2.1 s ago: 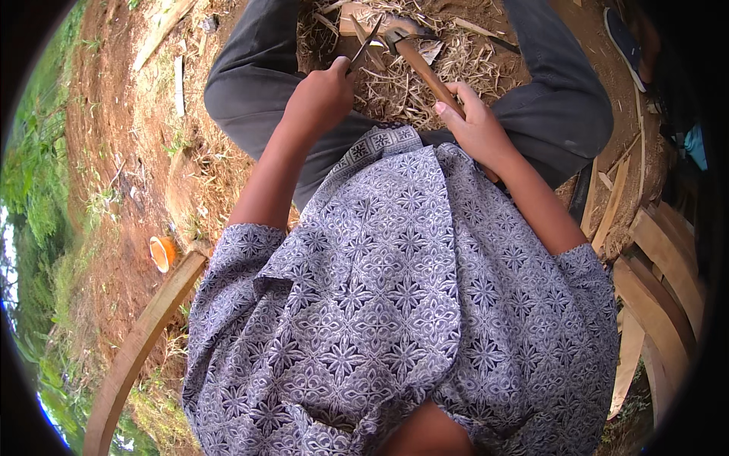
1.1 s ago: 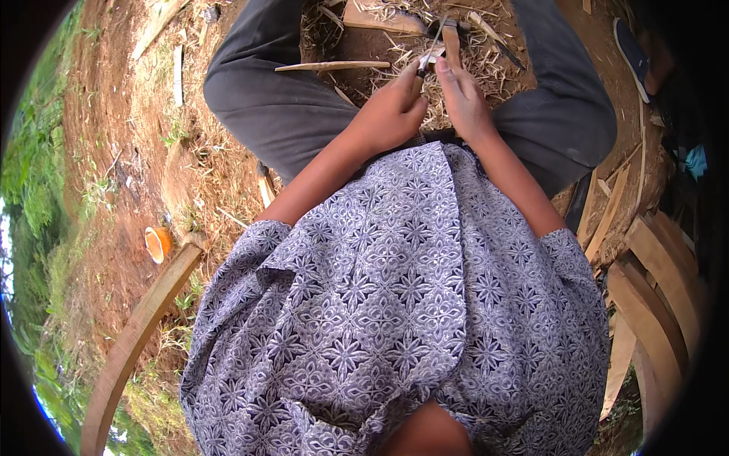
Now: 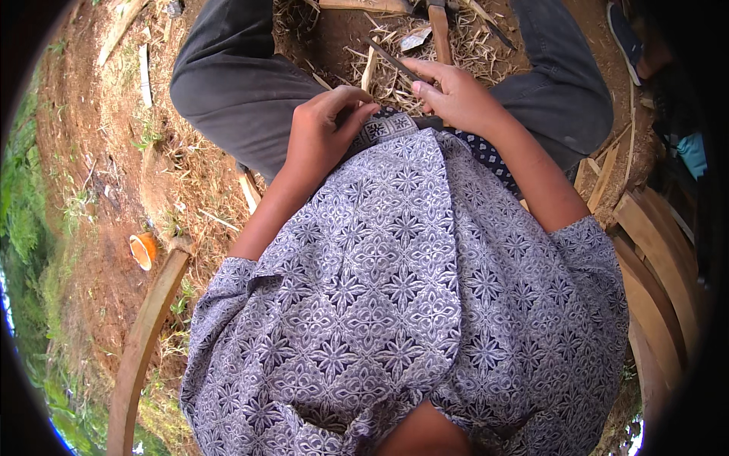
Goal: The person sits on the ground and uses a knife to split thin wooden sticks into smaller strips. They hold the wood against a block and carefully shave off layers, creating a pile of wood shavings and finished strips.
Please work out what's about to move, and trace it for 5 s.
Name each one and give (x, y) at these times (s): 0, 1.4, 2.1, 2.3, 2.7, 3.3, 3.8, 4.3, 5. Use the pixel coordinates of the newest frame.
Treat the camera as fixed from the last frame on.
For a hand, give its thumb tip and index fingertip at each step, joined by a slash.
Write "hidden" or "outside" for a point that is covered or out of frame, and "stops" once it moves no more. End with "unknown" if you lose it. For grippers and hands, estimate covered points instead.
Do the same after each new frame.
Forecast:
curved knife with wooden handle: (410, 75) (399, 82) (411, 93) (416, 97) (414, 90) (378, 50) (312, 31) (311, 25) (336, 29)
hammer with wooden handle: (441, 41) (441, 41) (441, 41) (441, 41) (441, 41) (441, 41) (425, 51) (449, 23) (402, 36)
thin pointed wooden stick: (368, 75) (388, 73) (392, 77) (396, 80) (399, 79) (367, 18) outside (328, 26) (347, 23)
left hand: (373, 110)/(366, 100) (394, 113)/(397, 101) (403, 116)/(401, 107) (409, 130)/(408, 118) (410, 123)/(404, 114) (394, 82)/(363, 59) (308, 52)/(305, 37) (298, 48)/(295, 40) (327, 51)/(319, 44)
right hand: (413, 85)/(401, 61) (415, 89)/(416, 85) (423, 99)/(432, 106) (427, 107)/(436, 111) (423, 96)/(432, 99) (374, 32)/(382, 37) (407, 41)/(426, 32) (433, 26)/(411, 16) (419, 54)/(402, 43)

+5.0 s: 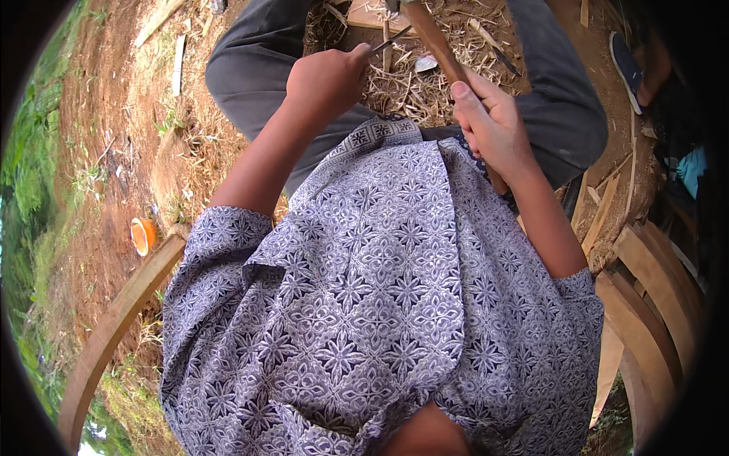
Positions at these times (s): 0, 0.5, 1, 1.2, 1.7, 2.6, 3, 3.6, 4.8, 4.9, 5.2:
curved knife with wooden handle: (377, 49) (376, 71) (448, 68) (460, 85) (488, 92) (434, 96) (432, 111) (435, 115) (441, 128) (446, 130) (448, 133)
hammer with wooden handle: (447, 63) (476, 60) (456, 43) (475, 68) stops
thin pointed wooden stick: (386, 46) (350, 35) (350, 35) (346, 29) (382, 43) (411, 96) (406, 95) (407, 104) (423, 107) (426, 108) (430, 111)
left hand: (366, 69)/(359, 61) (364, 86)/(354, 84) (436, 96)/(437, 69) (392, 44)/(393, 37) (345, 31)/(353, 24) (400, 134)/(398, 116) (404, 126)/(400, 118) (412, 142)/(408, 132) (417, 163)/(434, 148) (422, 167)/(439, 153) (428, 168)/(439, 159)
right hand: (456, 83)/(440, 71) (481, 81)/(459, 62) (443, 66)/(447, 72) (460, 73)/(442, 84) (492, 76)/(469, 78) (442, 103)/(430, 87) (442, 124)/(434, 110) (445, 117)/(438, 114) (451, 137)/(456, 134) (455, 141)/(462, 136) (456, 142)/(462, 135)

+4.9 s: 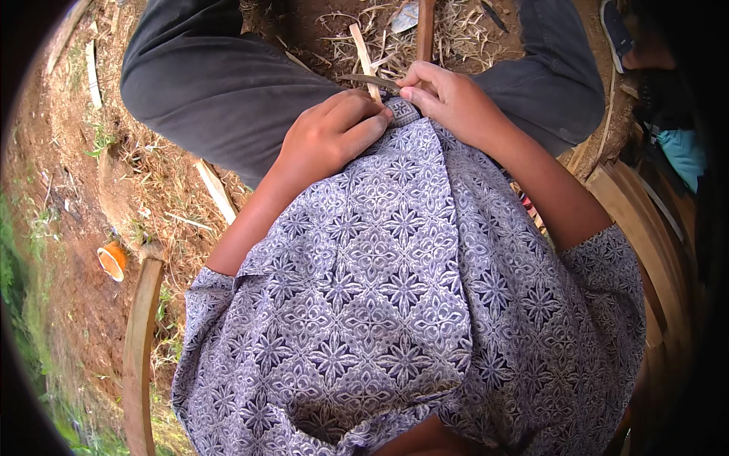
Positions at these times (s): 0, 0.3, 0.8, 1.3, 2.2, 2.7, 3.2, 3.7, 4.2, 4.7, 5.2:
curved knife with wooden handle: (391, 84) (393, 87) (378, 46) (316, 15) (271, 18) (287, 12) (300, 17) (294, 19) (285, 17) (291, 24) (304, 25)
hammer with wooden handle: (425, 34) (425, 34) (425, 34) (425, 34) (377, 17) (453, 3) (455, 48) (401, 36) (393, 40) (408, 29) (421, 27)
thin pointed wooden stick: (367, 67) (372, 70) (359, 39) outside outside outside outside (312, 0) outside (307, 2) (320, 1)
left hand: (370, 132)/(387, 115) (377, 132)/(388, 122) (352, 52)/(352, 33) (328, 47)/(310, 31) (268, 48)/(255, 42) (278, 43)/(266, 35) (285, 49)/(273, 47) (281, 49)/(268, 45) (273, 49)/(261, 47) (281, 54)/(268, 52) (292, 53)/(280, 49)
right hand: (403, 95)/(409, 88) (404, 95)/(409, 86) (370, 47)/(375, 47) (306, 5)/(311, 9) (355, 21)/(377, 8) outside (425, 35)/(396, 54) (385, 40)/(376, 60) (382, 48)/(375, 68) (399, 44)/(386, 64) (414, 38)/(397, 55)

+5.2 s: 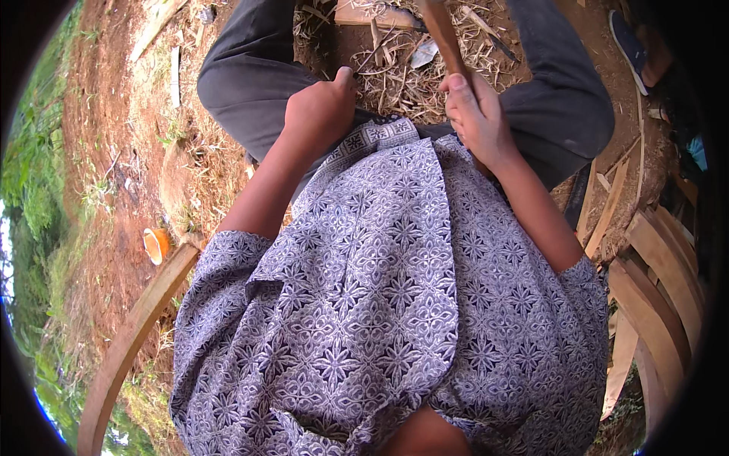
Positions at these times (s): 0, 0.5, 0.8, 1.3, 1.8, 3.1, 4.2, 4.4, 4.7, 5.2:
curved knife with wooden handle: (363, 64) (374, 68) (369, 82) (409, 62) (468, 77) (439, 84) (437, 101) (440, 107) (438, 133) (417, 105)
hammer with wooden handle: (452, 59) (436, 73) (438, 89) (467, 56) stops
thin pointed wooden stick: (377, 42) (385, 42) (372, 43) (332, 48) (338, 49) (363, 76) (402, 99) stops
left hand: (352, 89)/(341, 84) (359, 90)/(349, 85) (356, 92)/(348, 89) (405, 92)/(396, 71) (313, 49)/(314, 25) (355, 103)/(346, 94) (414, 154)/(418, 137) (415, 157)/(422, 138) (414, 161)/(421, 140) (413, 142)/(412, 128)
right hand: (453, 76)/(442, 95) (436, 85)/(437, 109) (436, 91)/(440, 113) (458, 61)/(462, 63) (456, 71)/(443, 73) (438, 88)/(430, 75) (443, 116)/(447, 112) (451, 116)/(456, 118) (448, 139)/(456, 139) (430, 110)/(439, 109)

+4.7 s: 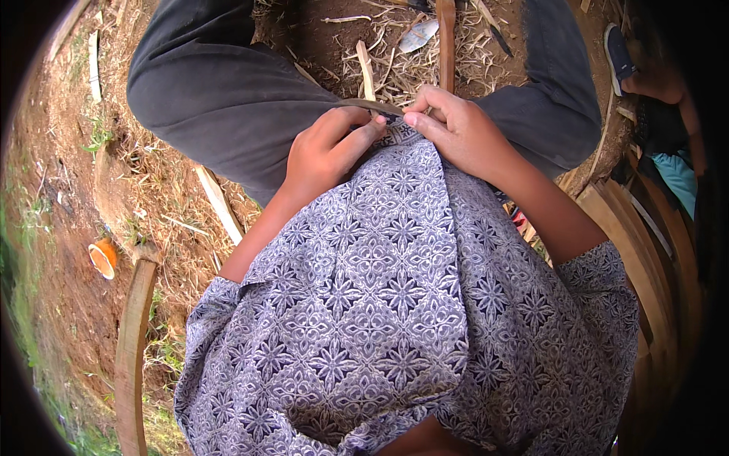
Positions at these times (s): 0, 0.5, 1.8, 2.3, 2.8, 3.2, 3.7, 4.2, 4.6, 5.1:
curved knife with wooden handle: (395, 112) (367, 77) (372, 38) (360, 38) (375, 36) (385, 49) (374, 71) (365, 66) (366, 43) (367, 45)
thin pointed wooden stick: (368, 80) (363, 77) (349, 43) (340, 43) (352, 47) (350, 53) (352, 56) (348, 54) (350, 48) (356, 48)
left hand: (373, 142)/(382, 123) (370, 122)/(371, 109) (336, 51)/(336, 43) (331, 55)/(329, 50) (341, 68)/(333, 65) (364, 94)/(358, 87) (367, 109)/(360, 103) (363, 107)/(360, 99) (359, 103)/(362, 90) (358, 104)/(367, 91)
right hand: (408, 118)/(413, 116) (381, 83)/(390, 80) (364, 33)/(363, 31) (354, 29)/(352, 25) (373, 34)/(369, 30) (383, 46)/(387, 47) (381, 76)/(390, 74) (374, 63)/(384, 61) (372, 47)/(382, 51) (373, 52)/(385, 53)

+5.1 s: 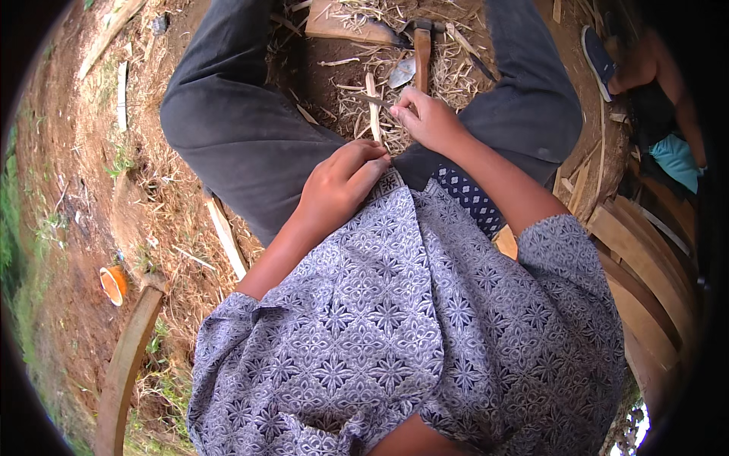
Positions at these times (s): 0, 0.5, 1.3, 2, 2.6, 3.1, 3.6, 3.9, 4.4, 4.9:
curved knife with wooden handle: (385, 105) (380, 97) (376, 99) (408, 79) (396, 73) (405, 58) (415, 66) (412, 66) (410, 61) (407, 60)
thin pointed wooden stick: (374, 114) (365, 109) (377, 99) (370, 78) (412, 64) (425, 50) stops
bunch of thin wooden strips: hidden hidden hidden hidden (214, 333) (215, 314) (216, 313) (214, 314) stops
left hand: (377, 171)/(385, 158) (364, 146)/(366, 140) (360, 115)/(368, 111) (357, 68)/(363, 58) (253, 183)/(224, 163) (222, 305)/(217, 305) (223, 311)/(218, 305) (222, 311)/(217, 307) (223, 304)/(216, 303) (217, 306)/(212, 305)
right hand: (391, 113)/(402, 113) (384, 102)/(395, 103) (372, 105)/(375, 97) (384, 98)/(395, 67) (401, 63)/(395, 62) (414, 38)/(415, 52) stops

